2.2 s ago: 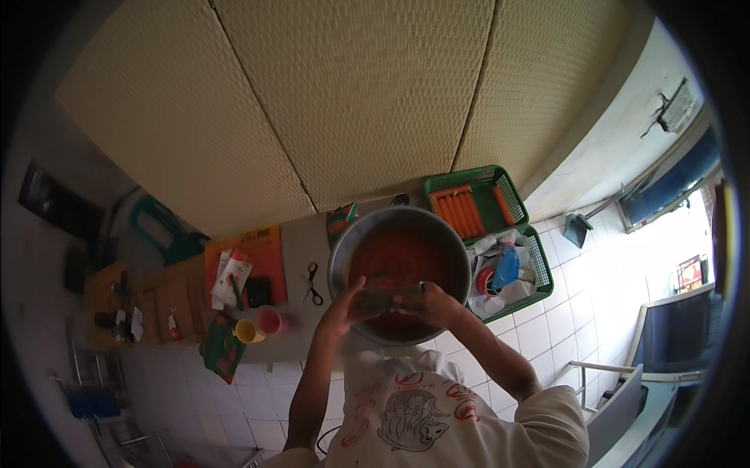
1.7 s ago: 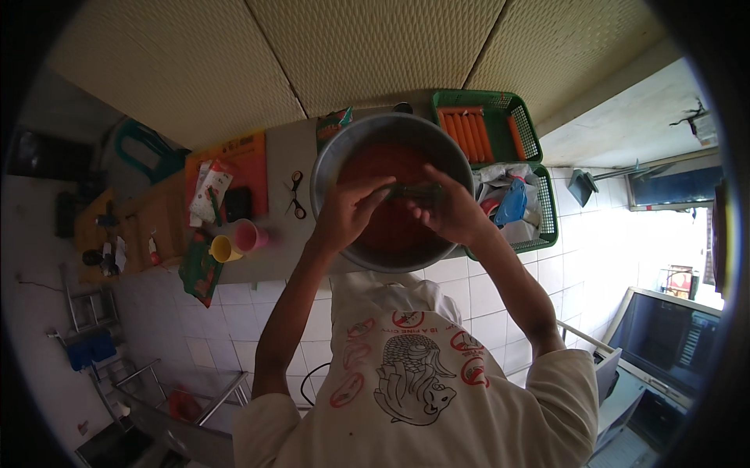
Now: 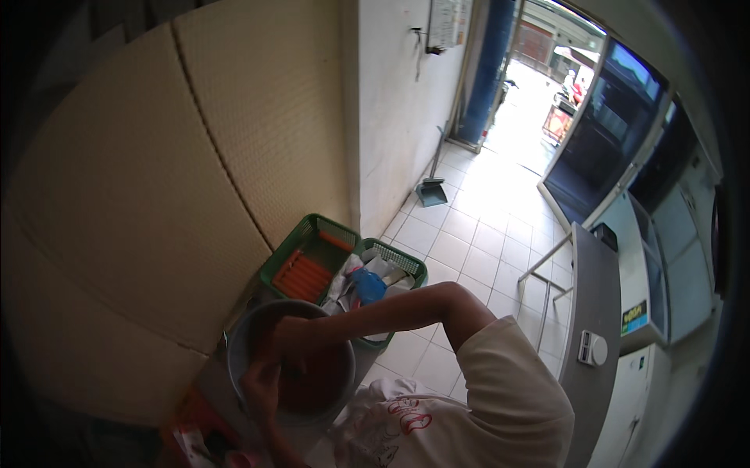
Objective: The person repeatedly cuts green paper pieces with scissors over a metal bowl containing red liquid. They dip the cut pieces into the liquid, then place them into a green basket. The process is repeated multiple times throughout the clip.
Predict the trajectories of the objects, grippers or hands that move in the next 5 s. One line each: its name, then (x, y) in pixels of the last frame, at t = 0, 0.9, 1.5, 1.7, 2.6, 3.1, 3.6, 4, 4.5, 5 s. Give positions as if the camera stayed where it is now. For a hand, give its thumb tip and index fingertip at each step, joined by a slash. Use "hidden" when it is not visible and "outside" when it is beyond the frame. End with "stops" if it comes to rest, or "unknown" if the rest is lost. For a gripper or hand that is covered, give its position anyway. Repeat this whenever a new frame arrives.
green and red sauce pouch: (271, 350) (261, 359) (289, 359) (290, 357) (306, 371) (313, 375) (318, 372) (323, 373) (325, 374) (311, 362)
left hand: (279, 366)/(274, 361) (270, 361)/(263, 360) (277, 367)/(284, 344) (281, 366)/(287, 345) (288, 363)/(296, 348) (293, 365)/(303, 350) (297, 364)/(311, 351) stops
right hand: (297, 369)/(282, 362) (289, 368)/(278, 363) (278, 362)/(291, 357) (284, 365)/(298, 363) (311, 376)/(302, 371) (309, 381)/(310, 377) (325, 377)/(336, 381) (330, 381)/(338, 377) (336, 380)/(351, 381) (323, 365)/(333, 366)

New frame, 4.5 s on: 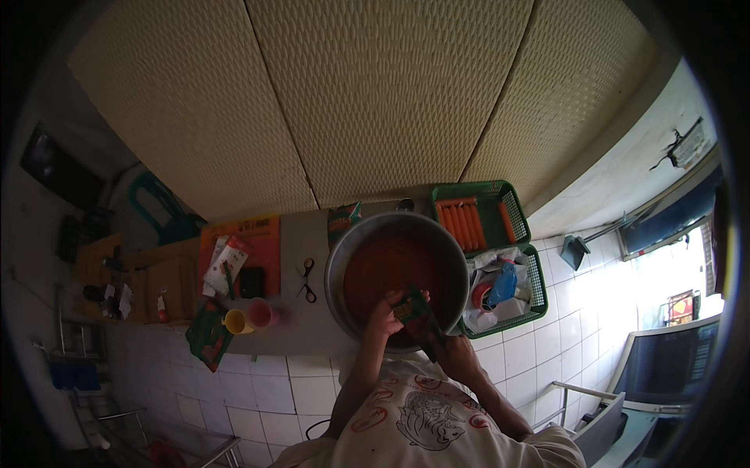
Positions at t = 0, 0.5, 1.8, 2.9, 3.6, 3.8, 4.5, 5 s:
green and red sauce pouch: (420, 321) (421, 303) (416, 307) (412, 305) (404, 304) (405, 296) (415, 300) (411, 303)
left hand: (399, 290)/(418, 289) (409, 298)/(422, 295) (406, 293)/(417, 285) (407, 285)/(414, 284) (409, 294)/(416, 284) (423, 317)/(442, 302) (421, 317)/(438, 299) (416, 314)/(417, 311)
right hand: (432, 338)/(436, 347) (434, 317)/(434, 323) (424, 324)/(430, 337) (432, 338)/(423, 319) (429, 330)/(420, 334) (429, 324)/(422, 325) (431, 318)/(423, 322) (427, 339)/(425, 327)

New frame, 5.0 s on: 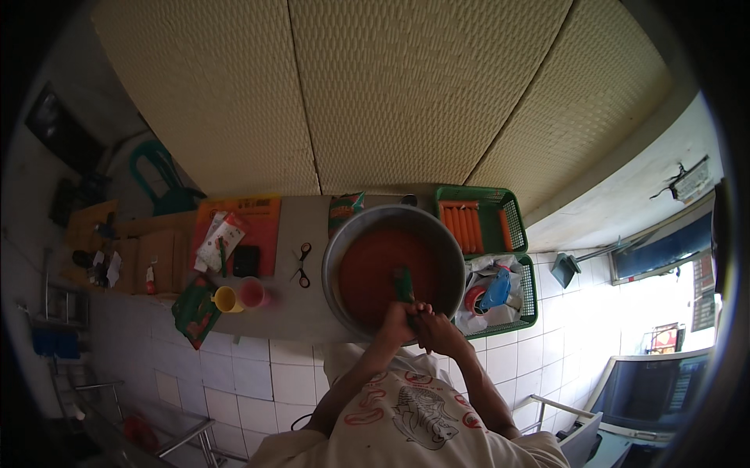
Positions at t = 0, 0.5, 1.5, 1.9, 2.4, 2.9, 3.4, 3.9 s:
left hand: (410, 309)/(411, 307) (406, 295)/(406, 297) (406, 307)/(399, 311) (406, 301)/(404, 307) (411, 301)/(410, 308) (404, 300)/(400, 308) (411, 300)/(408, 311) (416, 306)/(415, 316)
right hand: (419, 335)/(418, 323) (425, 346)/(425, 346) (397, 297)/(395, 304) (400, 283)/(396, 284) (403, 268)/(405, 271) (405, 272)/(399, 274) (412, 270)/(404, 271) (413, 272)/(410, 276)

